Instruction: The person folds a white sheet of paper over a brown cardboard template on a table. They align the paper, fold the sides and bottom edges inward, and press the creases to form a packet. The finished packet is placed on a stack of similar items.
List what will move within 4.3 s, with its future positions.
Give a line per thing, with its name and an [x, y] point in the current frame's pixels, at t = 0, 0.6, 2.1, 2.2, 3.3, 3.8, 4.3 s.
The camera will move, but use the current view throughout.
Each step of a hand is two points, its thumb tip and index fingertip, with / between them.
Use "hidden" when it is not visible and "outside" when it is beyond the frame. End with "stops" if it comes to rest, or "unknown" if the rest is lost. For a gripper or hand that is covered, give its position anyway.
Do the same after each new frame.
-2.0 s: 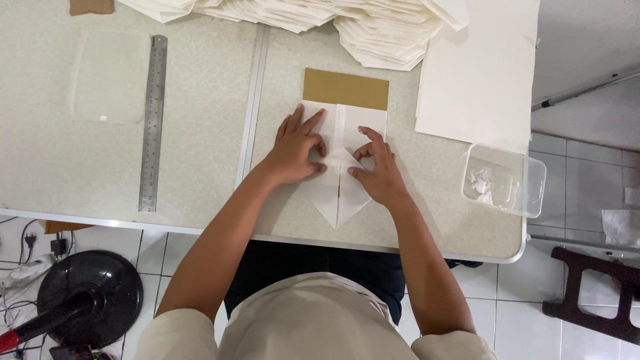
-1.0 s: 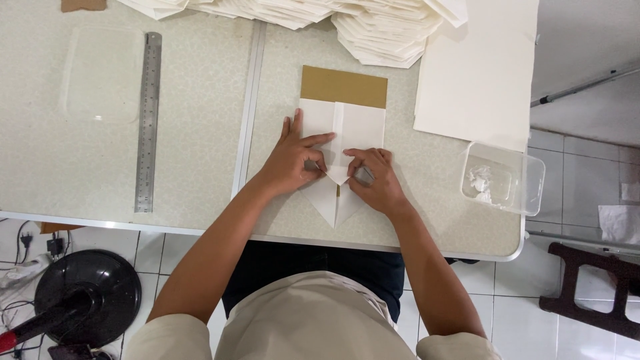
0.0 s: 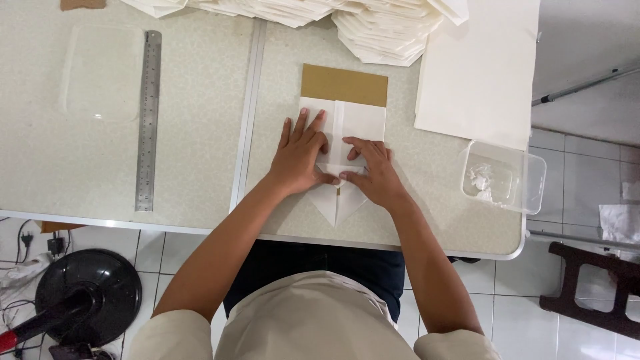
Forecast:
left hand: [337, 183]/[325, 154] [336, 186]/[330, 156] [338, 167]/[334, 164] [337, 170]/[331, 163] [330, 181]/[313, 137] [331, 180]/[313, 136] [337, 172]/[321, 134]
right hand: [343, 176]/[345, 142] [349, 171]/[346, 145] [345, 163]/[354, 130] [344, 163]/[353, 129] [355, 173]/[364, 141] [363, 180]/[370, 148] [355, 179]/[367, 148]

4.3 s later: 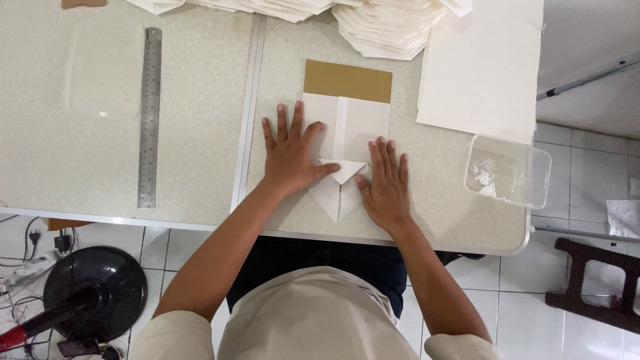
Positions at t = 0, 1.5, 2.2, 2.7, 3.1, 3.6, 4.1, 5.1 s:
left hand: [339, 168]/[323, 129] [345, 177]/[321, 128] [342, 178]/[326, 127] [336, 171]/[325, 125] [320, 152]/[323, 123] [340, 159]/[344, 130] [335, 153]/[344, 131] [335, 154]/[343, 134]
right hand: [357, 175]/[369, 143] [376, 167]/[395, 139] [345, 166]/[377, 129] [348, 162]/[374, 129] [370, 160]/[384, 130] [370, 151]/[379, 123] [356, 184]/[337, 173] [360, 185]/[340, 168]

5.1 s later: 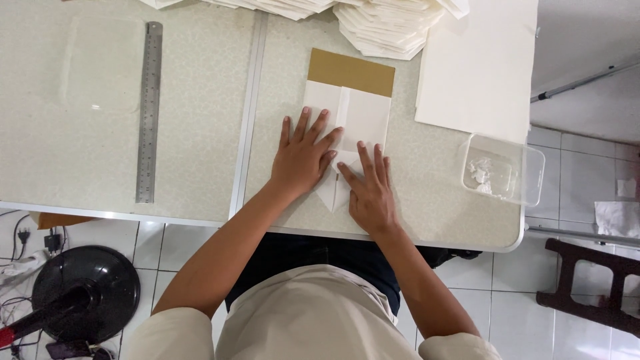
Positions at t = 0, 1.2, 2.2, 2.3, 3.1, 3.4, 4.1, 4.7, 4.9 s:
left hand: [334, 151]/[341, 132] [337, 147]/[330, 145] [338, 190]/[333, 185] [336, 186]/[330, 184] [332, 180]/[327, 185] [332, 177]/[327, 181] [335, 183]/[329, 189] [331, 174]/[329, 174] [328, 170]/[329, 168]
right hand: [358, 182]/[338, 166] [358, 193]/[351, 193] [349, 191]/[359, 185] [349, 188]/[357, 175] [341, 182]/[347, 142] [342, 181]/[346, 142] [341, 185]/[342, 150] [341, 177]/[339, 143] [340, 179]/[341, 141]

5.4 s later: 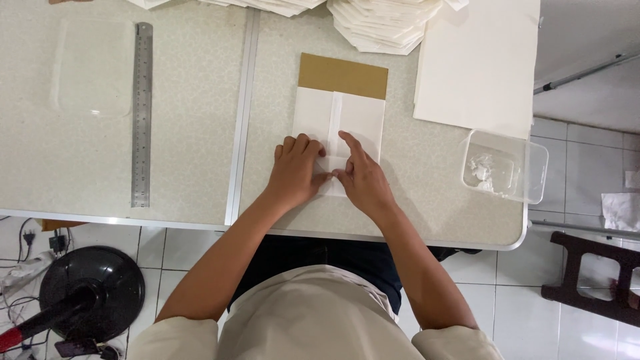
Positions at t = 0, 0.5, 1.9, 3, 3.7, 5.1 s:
left hand: [325, 176]/[321, 158] [324, 181]/[320, 158] [322, 195]/[318, 183] [318, 196]/[318, 154] [322, 199]/[308, 117] [332, 139]/[303, 84]
right hand: [339, 173]/[341, 135] [331, 177]/[342, 137] [343, 196]/[340, 152] [379, 147]/[384, 117] [319, 145]/[370, 86] [371, 132]/[410, 94]

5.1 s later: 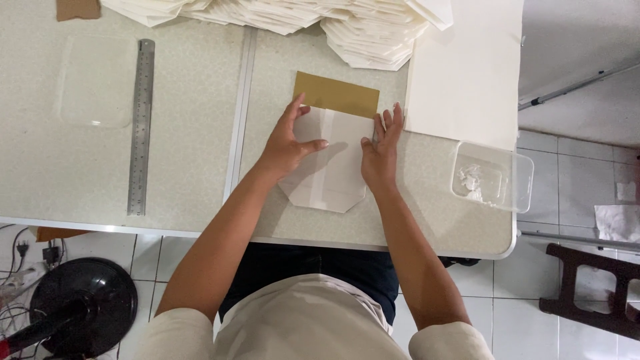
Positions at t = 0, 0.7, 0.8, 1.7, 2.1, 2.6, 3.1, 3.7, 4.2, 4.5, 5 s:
white folded paper packet: [328, 160] [329, 184] [329, 184] [339, 127] [326, 117] [322, 120] [318, 121] [300, 125] [251, 120] [171, 83] [207, 69]
brown cardboard template: [337, 95] [354, 116] [352, 116] [412, 112] [400, 119] [397, 121] [391, 120] [384, 121] [364, 119] [344, 119] [342, 121]
left hand: [328, 148]/[301, 97] [321, 139]/[324, 115] [323, 140]/[326, 115] [287, 137]/[288, 146] [267, 118]/[273, 129] [264, 123]/[270, 131] [263, 125]/[268, 131] [248, 114]/[253, 130] [196, 102]/[202, 124] [82, 81]/[103, 114] [143, 77]/[143, 80]
right hand: [366, 142]/[401, 106] [381, 124]/[412, 95] [377, 125]/[404, 96] [424, 136]/[463, 127] [409, 129]/[476, 121] [406, 133]/[462, 121] [401, 133]/[451, 120] [406, 133]/[451, 114] [408, 134]/[455, 115] [404, 131]/[442, 109] [402, 130]/[437, 107]

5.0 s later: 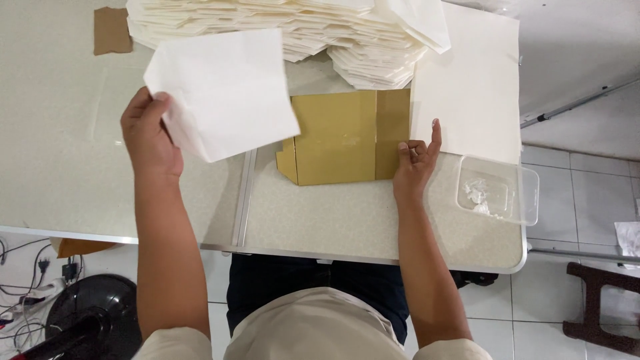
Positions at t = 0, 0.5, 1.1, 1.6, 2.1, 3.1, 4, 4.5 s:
white folded paper packet: [224, 92] [299, 57] outside outside outside outside stops
brown cardboard template: [346, 137] [346, 137] [350, 136] [350, 140] [339, 141] [339, 141] [339, 141] [332, 144]
left hand: [168, 99]/[169, 102] [240, 69]/[241, 74] outside/[314, 5] outside/[333, 8] outside/[327, 7] outside/[320, 12] [383, 59]/[389, 26] [340, 127]/[342, 100]
right hand: [404, 145]/[437, 123] [403, 144]/[435, 122] [403, 145]/[435, 122] [397, 148]/[433, 121] [457, 50]/[498, 41] [440, 26]/[471, 7] [466, 15]/[492, 0] [397, 123]/[434, 102]

